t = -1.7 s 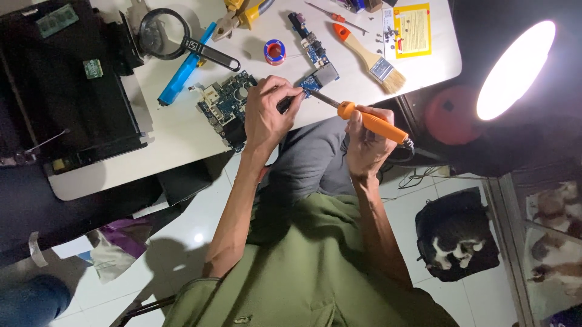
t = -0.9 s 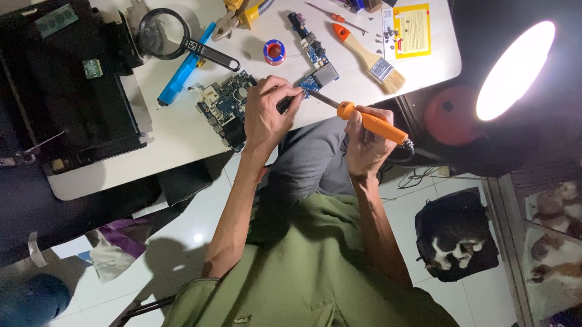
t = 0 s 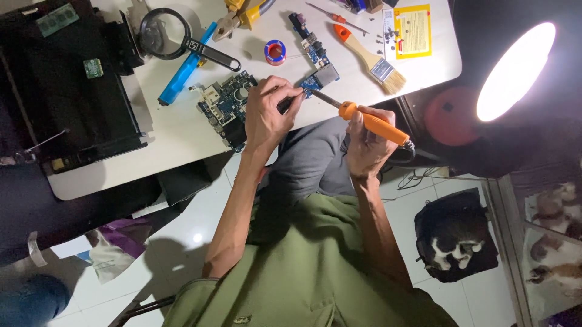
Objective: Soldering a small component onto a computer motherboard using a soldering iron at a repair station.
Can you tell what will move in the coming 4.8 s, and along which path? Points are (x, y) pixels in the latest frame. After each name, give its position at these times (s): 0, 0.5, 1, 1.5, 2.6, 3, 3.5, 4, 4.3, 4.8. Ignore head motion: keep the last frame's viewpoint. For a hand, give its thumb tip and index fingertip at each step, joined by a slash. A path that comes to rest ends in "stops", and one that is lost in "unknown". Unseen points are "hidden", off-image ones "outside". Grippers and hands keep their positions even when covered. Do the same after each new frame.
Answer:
orange soldering iron: (360, 117) (359, 116) (365, 117) (367, 116) (368, 120) (377, 128) (383, 130) (380, 124) (379, 122) (372, 123)
blue and red solder wire spool: (276, 52) (276, 52) (276, 52) (276, 52) (276, 52) (276, 52) (273, 53) (256, 87) (267, 85) (278, 80)
left hand: (302, 95)/(301, 94) (303, 94)/(302, 93) (303, 93)/(301, 92) (304, 96)/(301, 92) (304, 95)/(297, 85) (284, 75)/(283, 67) (275, 60)/(281, 37) (262, 75)/(273, 76) (284, 81)/(280, 85) (297, 80)/(290, 82)
right hand: (356, 114)/(362, 105) (352, 112)/(360, 102) (361, 114)/(365, 107) (364, 114)/(368, 104) (369, 117)/(374, 108) (378, 133)/(387, 123) (384, 134)/(389, 125) (381, 125)/(387, 115) (382, 124)/(387, 112) (372, 122)/(376, 110)

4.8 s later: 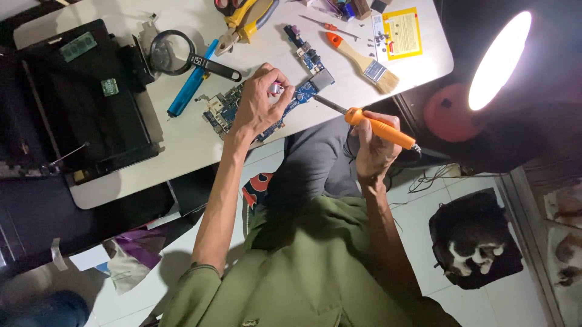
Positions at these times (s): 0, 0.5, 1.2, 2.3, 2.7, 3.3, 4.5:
orange soldering iron: (366, 122) (360, 121) (364, 113) (359, 112) (359, 112) (358, 112) (363, 112)
blue and red solder wire spool: (275, 88) (275, 87) (274, 86) (276, 87) (277, 87) (277, 88) (269, 71)
left hand: (293, 87)/(287, 90) (292, 87)/(287, 88) (290, 86)/(283, 88) (292, 86)/(285, 88) (293, 87)/(285, 88) (292, 87)/(284, 89) (279, 70)/(276, 73)
right hand: (365, 121)/(368, 110) (361, 119)/(362, 107) (368, 111)/(365, 108) (361, 111)/(363, 107) (362, 111)/(361, 107) (361, 111)/(362, 108) (367, 108)/(363, 107)

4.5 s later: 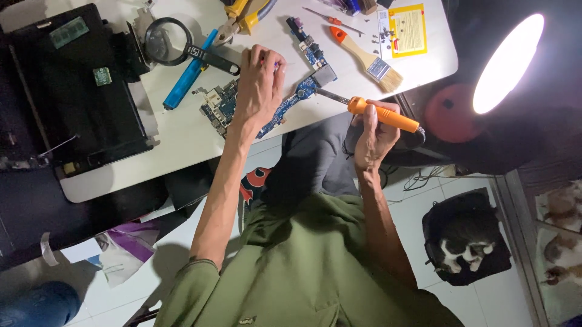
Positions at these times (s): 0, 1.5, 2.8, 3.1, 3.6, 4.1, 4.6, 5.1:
left hand: (282, 64)/(279, 66) (302, 93)/(297, 92) stops

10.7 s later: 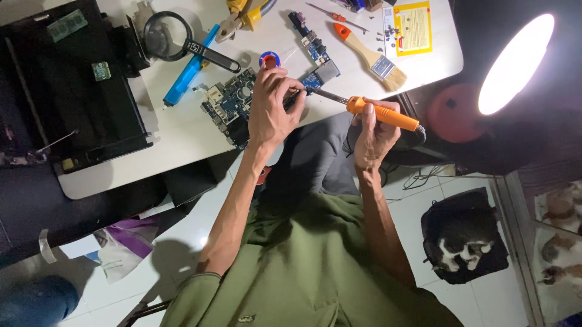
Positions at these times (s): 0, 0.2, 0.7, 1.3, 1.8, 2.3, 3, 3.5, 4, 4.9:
orange soldering iron: (366, 109) (368, 109) (367, 109) (367, 110) (366, 109) (367, 110) (380, 116) (383, 139) (376, 128) (366, 113)
right hand: (371, 105)/(369, 95) (373, 104)/(371, 96) (371, 105)/(370, 96) (371, 105)/(372, 96) (372, 105)/(371, 96) (372, 105)/(372, 97) (389, 115)/(383, 105) (390, 144)/(393, 134) (384, 128)/(385, 120) (368, 110)/(369, 100)

